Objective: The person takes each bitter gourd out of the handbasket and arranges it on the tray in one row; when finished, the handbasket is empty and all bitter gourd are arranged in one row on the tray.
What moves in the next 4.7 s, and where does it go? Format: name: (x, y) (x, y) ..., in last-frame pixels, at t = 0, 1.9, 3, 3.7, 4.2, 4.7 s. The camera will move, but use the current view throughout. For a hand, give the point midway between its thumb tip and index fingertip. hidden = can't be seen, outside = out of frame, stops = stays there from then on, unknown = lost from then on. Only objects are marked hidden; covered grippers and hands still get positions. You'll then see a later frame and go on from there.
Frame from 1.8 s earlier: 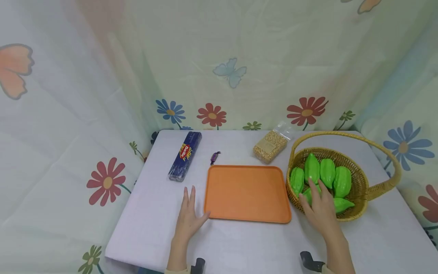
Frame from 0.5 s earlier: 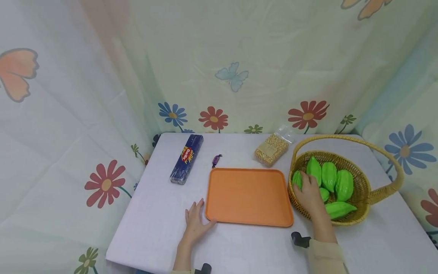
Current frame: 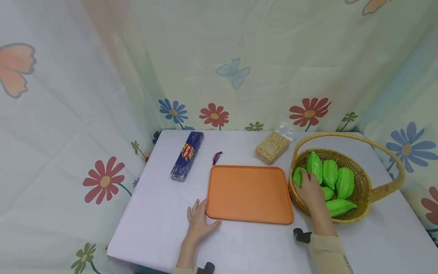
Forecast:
green bitter gourd: (299, 178) (300, 175) (301, 178) (277, 179) (252, 183) (238, 188)
right hand: (307, 176) (318, 169) (318, 172) (291, 174) (265, 177) (249, 184)

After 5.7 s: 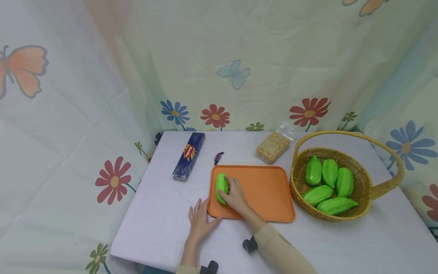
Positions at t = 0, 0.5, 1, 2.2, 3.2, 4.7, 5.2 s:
right hand: (231, 183) (227, 183) (226, 183) (250, 172) (299, 168) (323, 186) (322, 185)

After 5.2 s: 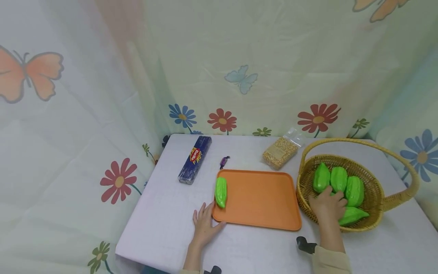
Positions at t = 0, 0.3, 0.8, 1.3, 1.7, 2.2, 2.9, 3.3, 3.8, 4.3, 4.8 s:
green bitter gourd: (327, 201) (326, 199) (322, 197) (318, 194) (316, 193) (316, 192) (316, 183) (311, 182) (292, 181) (274, 181) (260, 185)
right hand: (331, 193) (331, 194) (328, 192) (328, 191) (331, 189) (335, 186) (337, 181) (330, 181) (310, 179) (290, 178) (275, 180)

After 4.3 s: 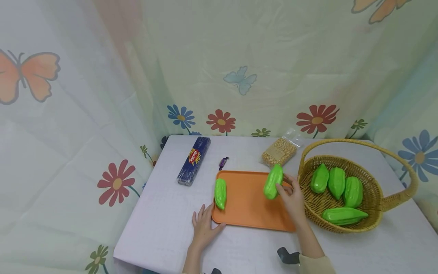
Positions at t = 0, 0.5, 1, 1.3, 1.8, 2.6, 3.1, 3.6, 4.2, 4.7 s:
green bitter gourd: (274, 182) (260, 186) (251, 190) (244, 192) (238, 194) (234, 196) stops
right hand: (290, 179) (275, 181) (265, 186) (258, 188) (251, 189) (247, 190) (246, 190) (245, 191) (252, 186) (266, 174)

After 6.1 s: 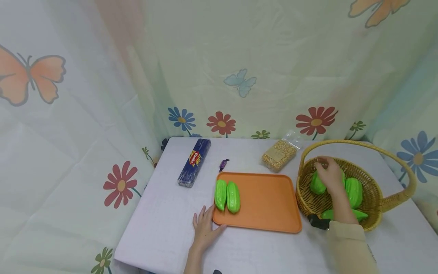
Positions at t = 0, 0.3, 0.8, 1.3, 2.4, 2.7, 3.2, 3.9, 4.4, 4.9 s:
green bitter gourd: (318, 182) (318, 182) (318, 182) (319, 181) (317, 182) (318, 175) (318, 171) (304, 180) (280, 184) (259, 193)
right hand: (327, 159) (332, 159) (336, 158) (331, 163) (321, 170) (325, 162) (328, 158) (316, 165) (291, 169) (271, 180)

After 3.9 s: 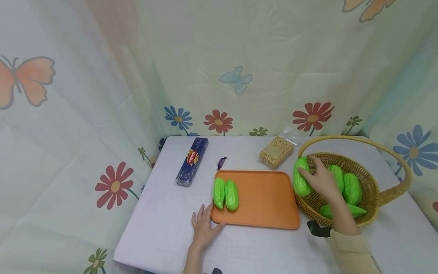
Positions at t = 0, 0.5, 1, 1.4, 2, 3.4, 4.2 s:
green bitter gourd: (302, 177) (278, 182) (258, 191) (250, 194) (244, 194) stops
right hand: (314, 161) (289, 166) (269, 177) (262, 180) (255, 180) (256, 183) (291, 176)

